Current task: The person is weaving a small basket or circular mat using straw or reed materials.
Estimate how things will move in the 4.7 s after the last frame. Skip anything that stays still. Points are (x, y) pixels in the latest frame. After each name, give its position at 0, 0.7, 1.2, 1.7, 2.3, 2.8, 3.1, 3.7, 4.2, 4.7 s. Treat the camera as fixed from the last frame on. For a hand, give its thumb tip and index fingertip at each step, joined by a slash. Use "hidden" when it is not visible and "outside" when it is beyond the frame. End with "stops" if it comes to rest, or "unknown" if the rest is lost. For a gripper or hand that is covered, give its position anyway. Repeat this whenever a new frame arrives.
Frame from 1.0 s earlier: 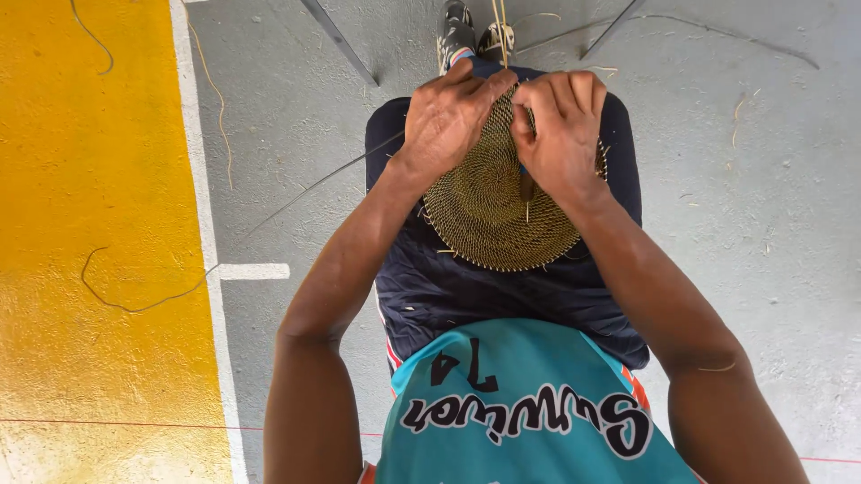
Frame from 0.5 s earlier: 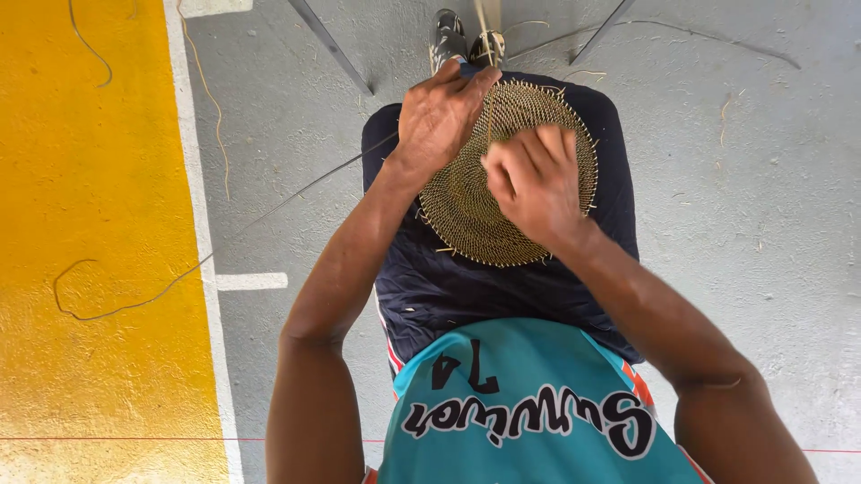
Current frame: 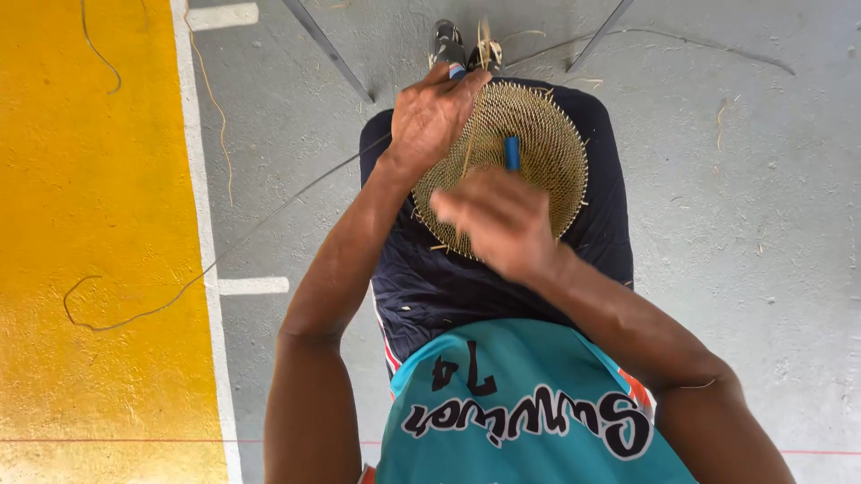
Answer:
round woven straw basket: (500, 169) (496, 169) (497, 177) (498, 179) (501, 180) (502, 180) (503, 180) (495, 180) (492, 183) (490, 186)
pale straw strand: (470, 148) (447, 121) (520, 115) (515, 66) (518, 63) (530, 66) (527, 64) (481, 107) (473, 70) (460, 72)
long dark reed strand: (235, 246) (216, 225) (225, 211) (224, 212) (227, 208) (229, 211) (230, 209) (229, 211) (236, 243) (233, 225)
left hand: (470, 89)/(481, 67) (463, 75)/(477, 54) (480, 96)/(480, 66) (479, 96)/(482, 61) (481, 95)/(486, 71) (481, 98)/(485, 74) (481, 99)/(483, 76) (485, 99)/(482, 75) (459, 123)/(434, 128) (474, 111)/(469, 103)
right hand: (456, 215)/(440, 203) (517, 45)/(515, 18) (509, 46)/(516, 42) (499, 72)/(501, 74) (496, 78)/(497, 83) (496, 85)/(497, 82) (495, 86)/(500, 86) (495, 99)/(503, 85) (505, 103)/(515, 99) (504, 112)/(508, 95)

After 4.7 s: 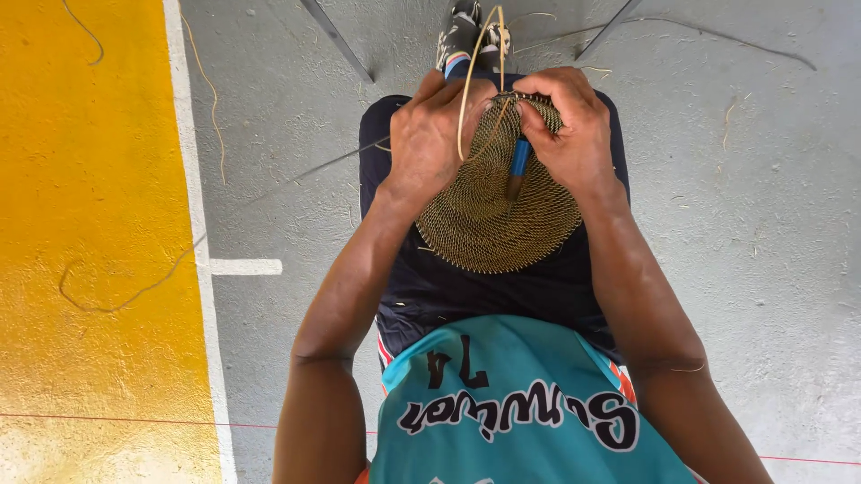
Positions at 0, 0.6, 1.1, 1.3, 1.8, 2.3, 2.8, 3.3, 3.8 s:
pale straw strand: (474, 60) (537, 22) (501, 32) (490, 28) (499, 21) (503, 36) (478, 238) (517, 101) (546, 105)
long dark reed strand: (229, 218) (199, 193) (225, 201) (221, 211) (218, 212) (224, 218) (219, 229) (181, 191) (213, 162)
left hand: (486, 104)/(482, 95) (495, 97)/(499, 79) (491, 87)/(505, 68) (491, 86)/(500, 66) (490, 85)/(503, 63) (489, 88)/(502, 62) (484, 84)/(487, 75) (492, 81)/(503, 47) (494, 83)/(504, 45)
right hand: (517, 105)/(523, 88) (517, 59)/(523, 63) (518, 98)/(522, 94) (509, 93)/(512, 93) (511, 94)/(515, 85) (496, 137)/(511, 108) (435, 365)/(428, 368) (539, 46)/(542, 35) (524, 48)/(525, 49)

